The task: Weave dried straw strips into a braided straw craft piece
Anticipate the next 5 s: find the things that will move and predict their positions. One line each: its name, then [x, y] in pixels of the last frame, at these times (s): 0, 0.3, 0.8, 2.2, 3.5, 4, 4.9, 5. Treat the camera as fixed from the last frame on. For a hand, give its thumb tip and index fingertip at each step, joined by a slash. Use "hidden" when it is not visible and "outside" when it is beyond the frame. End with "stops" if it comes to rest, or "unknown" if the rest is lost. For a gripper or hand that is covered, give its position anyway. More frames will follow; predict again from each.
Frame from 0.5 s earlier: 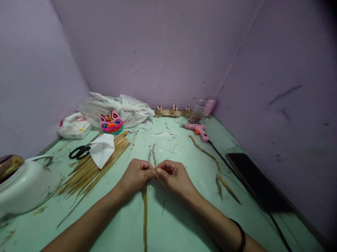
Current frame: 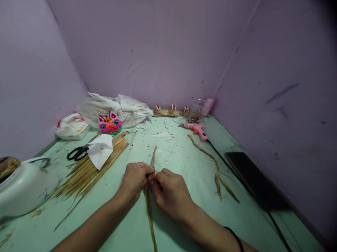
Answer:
braided straw piece: [152, 176] [151, 177] [155, 175] [155, 175] [154, 175] [163, 181] [162, 178] [158, 174]
left hand: [152, 171]/[151, 176] [154, 171]/[152, 174] [158, 172]/[155, 177] [156, 176]/[154, 180] [154, 172]/[152, 172] [165, 178]/[155, 185] [166, 179]/[158, 187] [163, 174]/[156, 182]
right hand: [157, 180]/[152, 184] [152, 185]/[146, 186] [158, 172]/[158, 177] [154, 171]/[155, 175] [157, 184]/[150, 185] [166, 155]/[160, 168] [168, 153]/[164, 167] [162, 160]/[159, 173]

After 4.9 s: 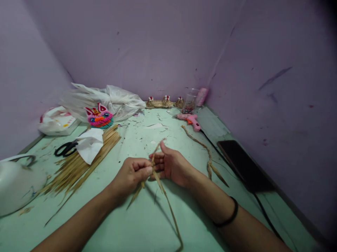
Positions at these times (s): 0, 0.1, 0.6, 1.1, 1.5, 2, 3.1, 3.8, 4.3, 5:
braided straw piece: [153, 169] [149, 165] [149, 168] [152, 159] [161, 148] [155, 154] [153, 156] [152, 156] [149, 157] [148, 160]
dried straw strip: hidden hidden hidden hidden hidden hidden [106, 184] [95, 180] [118, 176] [124, 181]
dried straw strip: hidden hidden hidden hidden hidden hidden [97, 192] [89, 176] [98, 173] [98, 173]
left hand: [157, 170]/[149, 178] [153, 165]/[147, 173] [150, 168]/[146, 173] [137, 162]/[134, 168] [108, 149]/[110, 151] [113, 142]/[115, 144] [128, 152]/[125, 155] [115, 138]/[116, 139] [141, 163]/[139, 170] [144, 163]/[141, 166]
right hand: [159, 144]/[155, 159] [154, 152]/[150, 164] [150, 168]/[152, 173] [152, 156]/[152, 160] [161, 146]/[161, 151] [154, 152]/[154, 157] [152, 154]/[152, 159] [151, 155]/[151, 160] [149, 157]/[150, 162] [149, 159]/[148, 163]

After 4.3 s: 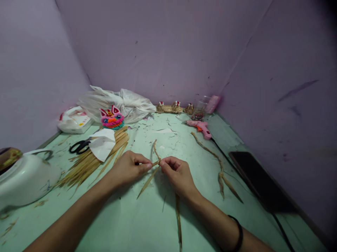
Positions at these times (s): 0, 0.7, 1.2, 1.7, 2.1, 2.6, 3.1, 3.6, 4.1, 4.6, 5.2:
braided straw piece: [160, 162] [159, 165] [162, 165] [161, 165] [161, 167] [159, 169] [157, 169] [159, 168] [159, 169] [157, 171] [157, 166]
dried straw strip: [129, 178] [135, 184] [158, 208] [179, 213] [181, 218] hidden hidden hidden hidden hidden hidden
left hand: [152, 167]/[149, 174] [156, 168]/[152, 171] [161, 169]/[155, 176] [164, 169]/[159, 161] [163, 167]/[156, 173] [161, 170]/[155, 175] [157, 170]/[154, 175] [160, 170]/[156, 175] [158, 171]/[155, 177] [155, 171]/[154, 173] [159, 167]/[156, 169]
right hand: [161, 162]/[160, 167] [160, 164]/[159, 168] [162, 162]/[160, 166] [161, 161]/[160, 166] [158, 165]/[159, 170] [158, 165]/[160, 171] [157, 169]/[157, 172] [160, 167]/[158, 171] [162, 169]/[158, 171] [161, 180]/[157, 183] [161, 165]/[161, 170]

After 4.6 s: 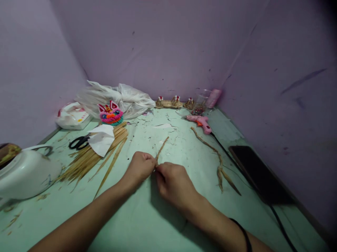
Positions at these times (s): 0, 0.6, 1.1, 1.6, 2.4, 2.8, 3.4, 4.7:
braided straw piece: [156, 165] [155, 160] [158, 163] [159, 161] [157, 164] [156, 165] [152, 165] [171, 179]
left hand: [154, 166]/[152, 167] [157, 161]/[155, 164] [158, 162]/[156, 166] [158, 165]/[157, 171] [158, 166]/[158, 170] [156, 167]/[155, 173] [152, 163]/[153, 168] [167, 182]/[162, 189]
right hand: [160, 174]/[156, 177] [159, 159]/[159, 164] [159, 163]/[160, 166] [161, 158]/[161, 161] [155, 164]/[157, 166] [155, 165]/[157, 166] [157, 173]/[151, 176] [175, 146]/[175, 150]

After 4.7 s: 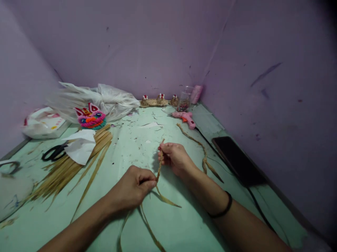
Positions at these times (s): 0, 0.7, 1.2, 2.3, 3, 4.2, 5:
braided straw piece: [157, 178] [145, 165] [144, 165] [140, 166] [142, 165] hidden [144, 169]
dried straw strip: [92, 177] [92, 177] [92, 177] [92, 177] [92, 177] [93, 182] [171, 181]
left hand: [154, 182]/[148, 191] [148, 166]/[144, 174] [144, 166]/[142, 172] [141, 167]/[140, 173] [141, 165]/[140, 169] unknown
right hand: [160, 145]/[160, 149] [152, 149]/[148, 159] [146, 164]/[147, 167] [140, 165]/[141, 167] [159, 158]/[160, 161] [101, 151]/[104, 154] [154, 165]/[157, 170]

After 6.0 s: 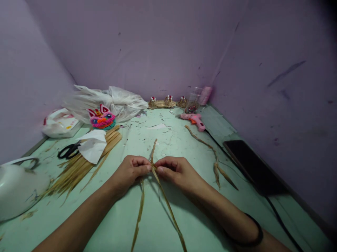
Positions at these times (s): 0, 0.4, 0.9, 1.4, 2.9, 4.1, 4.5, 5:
dried straw strip: [190, 200] [192, 203] [192, 213] [183, 225] hidden hidden hidden hidden
left hand: [155, 167]/[151, 172] [155, 169]/[152, 173] [155, 170]/[153, 174] [149, 165]/[151, 172] [146, 167]/[148, 173] [150, 167]/[150, 175] stops
right hand: [158, 171]/[152, 170] [156, 172]/[158, 172] [160, 170]/[159, 177] [157, 167]/[155, 172] [150, 167]/[153, 169] [148, 166]/[151, 166] [154, 163]/[155, 166] [153, 177]/[147, 179]

